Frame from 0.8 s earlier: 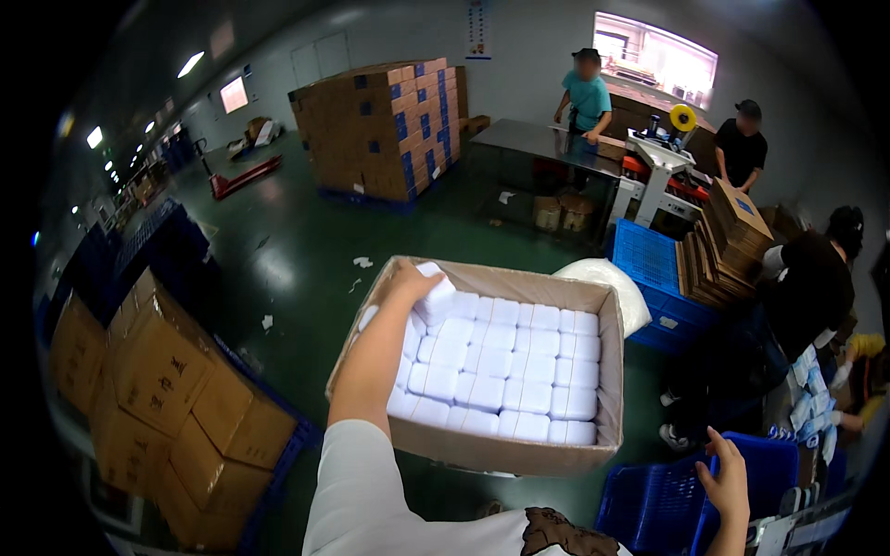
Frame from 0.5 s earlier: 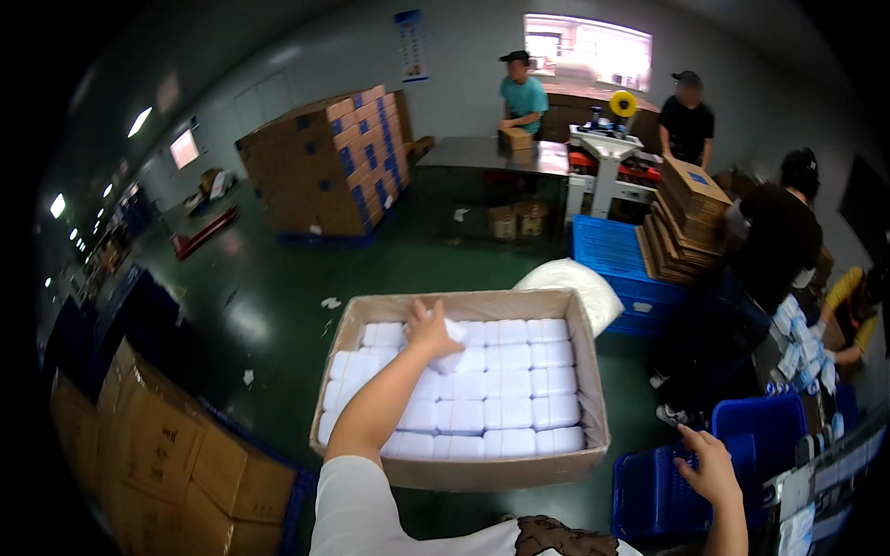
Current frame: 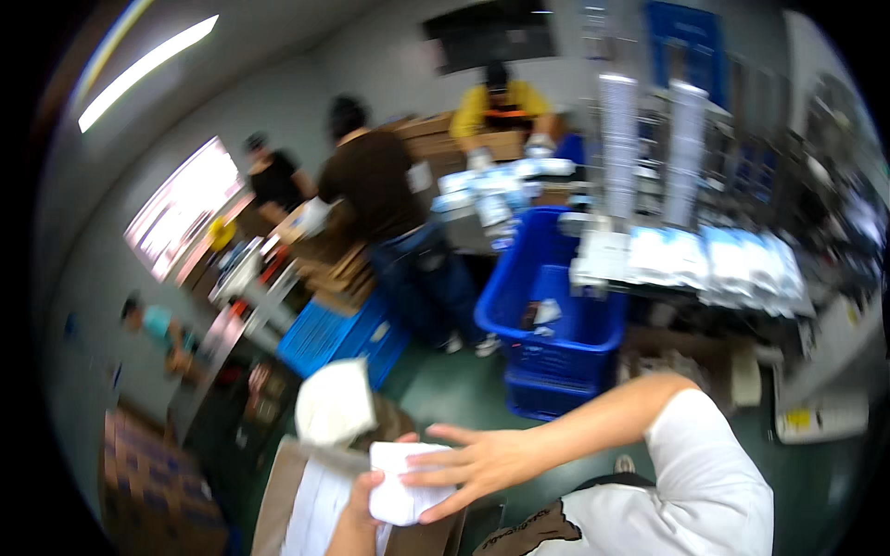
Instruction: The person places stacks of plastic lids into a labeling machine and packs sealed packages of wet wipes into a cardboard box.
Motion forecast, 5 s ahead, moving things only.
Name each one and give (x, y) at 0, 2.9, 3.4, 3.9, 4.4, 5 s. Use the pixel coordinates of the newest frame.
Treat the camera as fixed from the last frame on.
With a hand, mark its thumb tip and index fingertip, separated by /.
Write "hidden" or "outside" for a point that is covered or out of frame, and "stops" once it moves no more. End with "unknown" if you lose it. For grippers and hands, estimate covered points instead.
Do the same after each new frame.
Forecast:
stack of white plastic lids: (410, 482) hidden hidden (688, 71) stops
stack of white plastic lids: hidden outside outside (364, 518) (551, 330) (616, 151)
left hand: (374, 474)/(405, 442) outside outside (294, 480)/(281, 473) (500, 328)/(528, 339) (600, 214)/(599, 204)

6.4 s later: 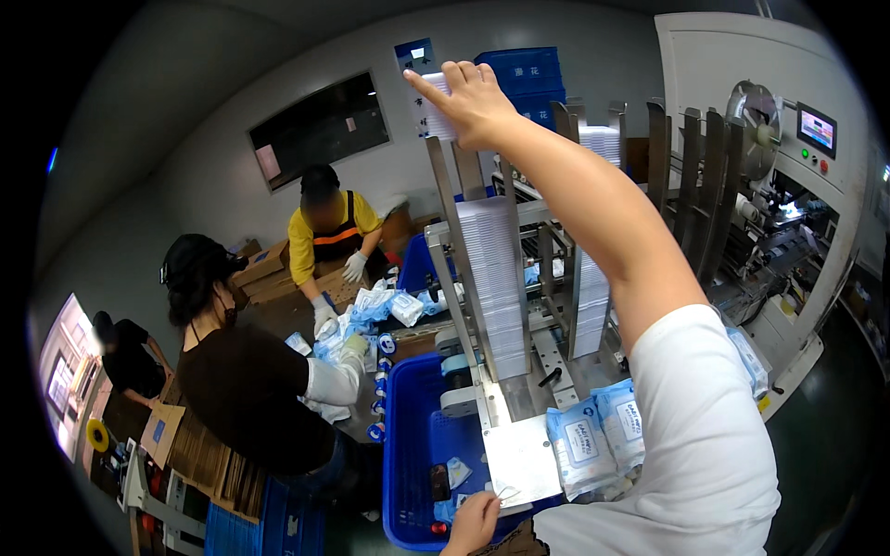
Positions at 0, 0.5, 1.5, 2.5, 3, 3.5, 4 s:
stack of white plastic lids: (442, 106) (463, 188) (635, 209) hidden hidden hidden hidden
blue and white wet wipes pack: (751, 361) (751, 361) (751, 361) (739, 367) (716, 341) (763, 346) (750, 362)
left hand: (498, 503)/(493, 501) (474, 550)/(470, 549) (600, 528)/(593, 527) (727, 412)/(722, 375) (709, 360)/(681, 353) (743, 376)/(736, 369) (746, 404)/(732, 404)
right hand: (460, 132)/(400, 87) (481, 204)/(420, 144) (746, 491)/(735, 468) (825, 260)/(830, 250) (800, 287)/(803, 269) (760, 336)/(741, 328) (750, 347)/(742, 340)

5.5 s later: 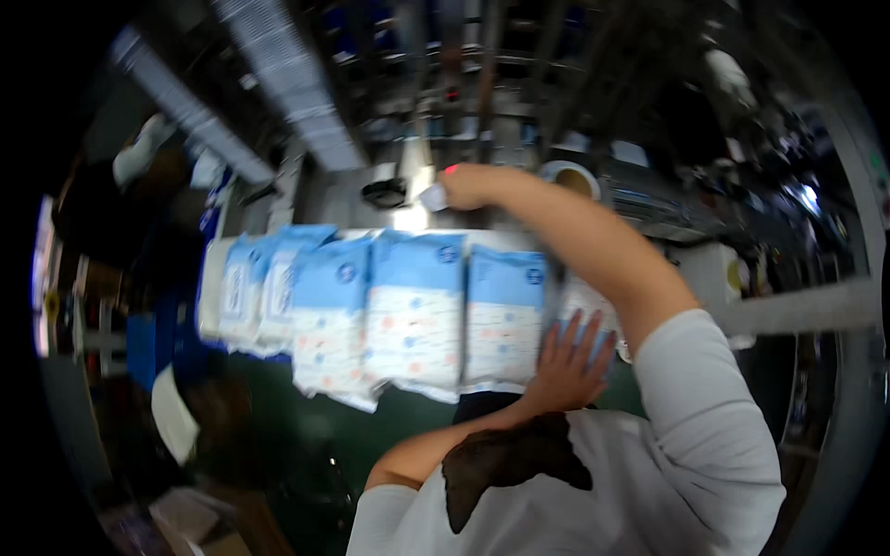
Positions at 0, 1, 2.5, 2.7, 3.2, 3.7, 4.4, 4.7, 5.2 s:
blue and white wet wipes pack: (590, 317) (647, 302) (612, 286) (613, 284) (598, 288) (601, 290) (603, 291) (613, 288) (614, 288)
small white wad: (434, 197) (626, 269) (603, 312) (606, 323) (613, 352) (578, 327) (614, 270) (609, 275) (650, 243)
left hand: (599, 379)/(606, 333) (567, 358)/(550, 304) (588, 354)/(542, 309) (587, 356)/(539, 308) (590, 350)/(541, 307) (587, 350)/(541, 306) stops
right hand: (447, 205)/(446, 197) (617, 284)/(607, 257) (609, 322)/(606, 309) (598, 347)/(592, 337) (612, 352)/(615, 339) (590, 341)/(599, 333) (615, 290)/(619, 279) (617, 281)/(620, 270) (637, 262)/(643, 253)

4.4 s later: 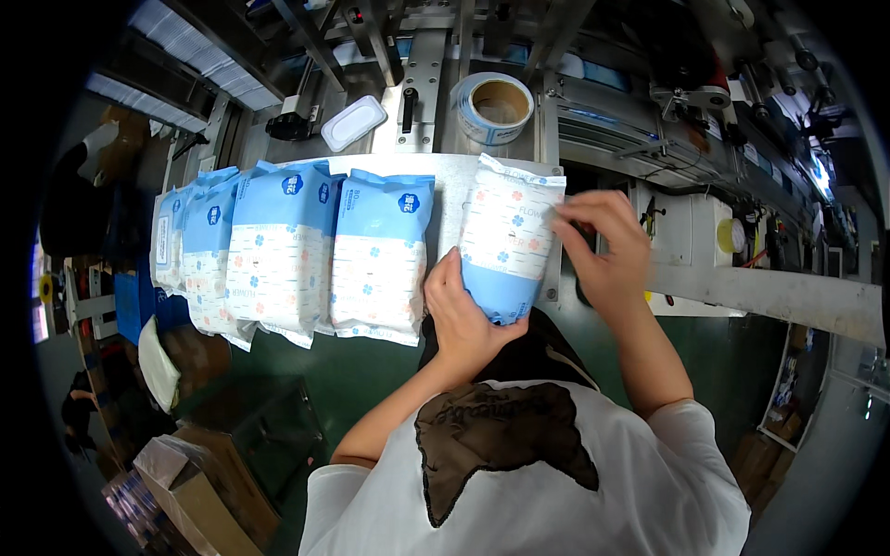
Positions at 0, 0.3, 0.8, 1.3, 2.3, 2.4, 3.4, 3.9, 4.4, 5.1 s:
blue and white wet wipes pack: (380, 256) (380, 256) (380, 256) (380, 256) (380, 256) (380, 256) (381, 262) (389, 272) (432, 250) (427, 238)
small white wad: (552, 214) (543, 219) (606, 183) (543, 214) (591, 223) (575, 236) hidden hidden (563, 319) hidden
right hand: (551, 240)/(556, 227) (555, 228)/(558, 215) (587, 206)/(594, 195) (563, 216)/(564, 203) (564, 242)/(574, 225) (561, 244)/(573, 227) (378, 184)/(392, 174) (552, 229)/(551, 227) (567, 312)/(565, 303) (548, 280)/(555, 267)

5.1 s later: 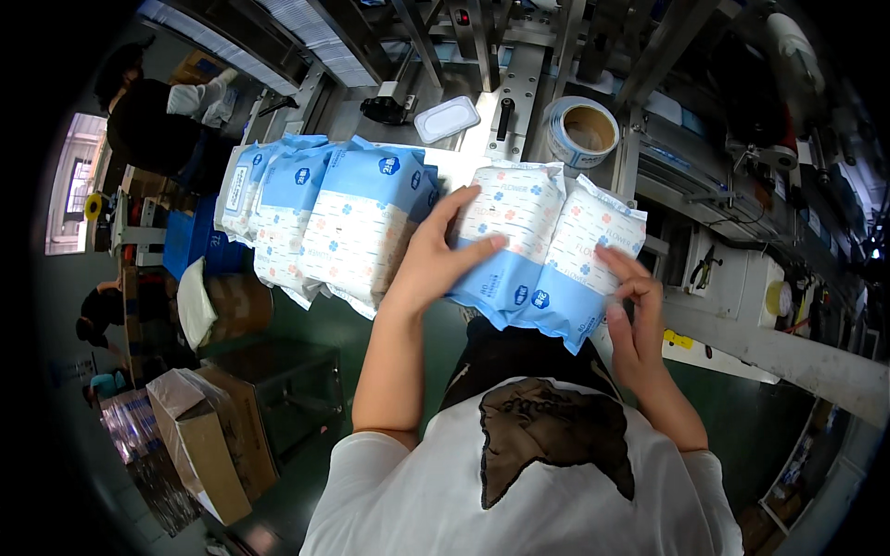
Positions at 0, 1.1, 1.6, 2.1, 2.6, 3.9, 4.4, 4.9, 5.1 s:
blue and white wet wipes pack: (506, 240) (548, 221) stops
blue and white wet wipes pack: (362, 220) (365, 216) (391, 224) (564, 295) (584, 249) (606, 259) (581, 279) (589, 274) (607, 260)
small white wad: hidden (659, 267) (671, 252) (691, 174) (715, 165) hidden (714, 246) (708, 238) (699, 218)
left hand: (503, 246)/(476, 191) (389, 272)/(314, 228) (393, 290)/(339, 234) (499, 365)/(473, 243) (494, 241)/(569, 245) (456, 206)/(537, 197) (567, 360)/(544, 230) (571, 354)/(534, 231) (593, 342)/(561, 225)
right hand: (608, 304)/(616, 294) (665, 276)/(659, 250) (683, 272)/(668, 226) (742, 280)/(688, 171) (654, 248)/(705, 177) (603, 345)/(633, 281) (624, 334)/(680, 246) (636, 316)/(715, 239) (624, 291)/(695, 227)

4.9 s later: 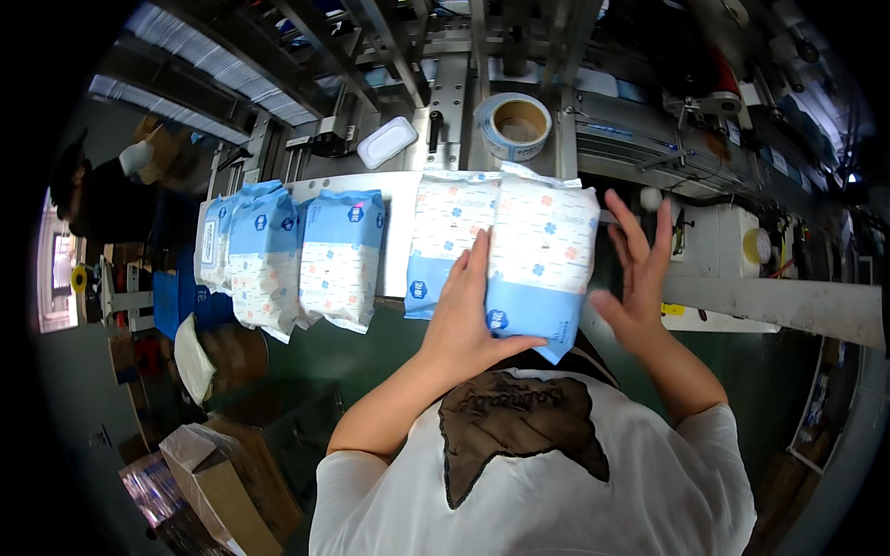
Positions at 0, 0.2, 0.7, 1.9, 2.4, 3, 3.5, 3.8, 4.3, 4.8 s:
blue and white wet wipes pack: (541, 261) (552, 244) (551, 244) (538, 242) stops
blue and white wet wipes pack: (341, 259) (341, 259) (341, 259) (317, 310) (459, 220) (465, 234) (420, 235) stops
blue and white wet wipes pack: (264, 259) (264, 259) (264, 259) (264, 259) (264, 259) (264, 259) (264, 259) (257, 254) (336, 254) (337, 269)
small white wad: (649, 199) (635, 182) (596, 181) (628, 142) (625, 162) (628, 173) (575, 185) (528, 199) (409, 238) hidden
left hand: (538, 342)/(476, 231) (557, 326)/(500, 220) (558, 317)/(516, 229) (355, 354)/(276, 336) (400, 184)/(404, 157) (427, 216)/(435, 196) (314, 293)/(238, 281) (262, 304)/(217, 252) (285, 275)/(253, 195) (299, 285)/(287, 224)
right hand: (590, 292)/(658, 198) (574, 270)/(634, 191) (612, 178)/(593, 165) (640, 191)/(646, 128) (580, 232)/(635, 168) (600, 217)/(634, 184) (699, 210)/(729, 168) (444, 321)/(581, 201) (332, 299)/(465, 255) (363, 315)/(397, 266)

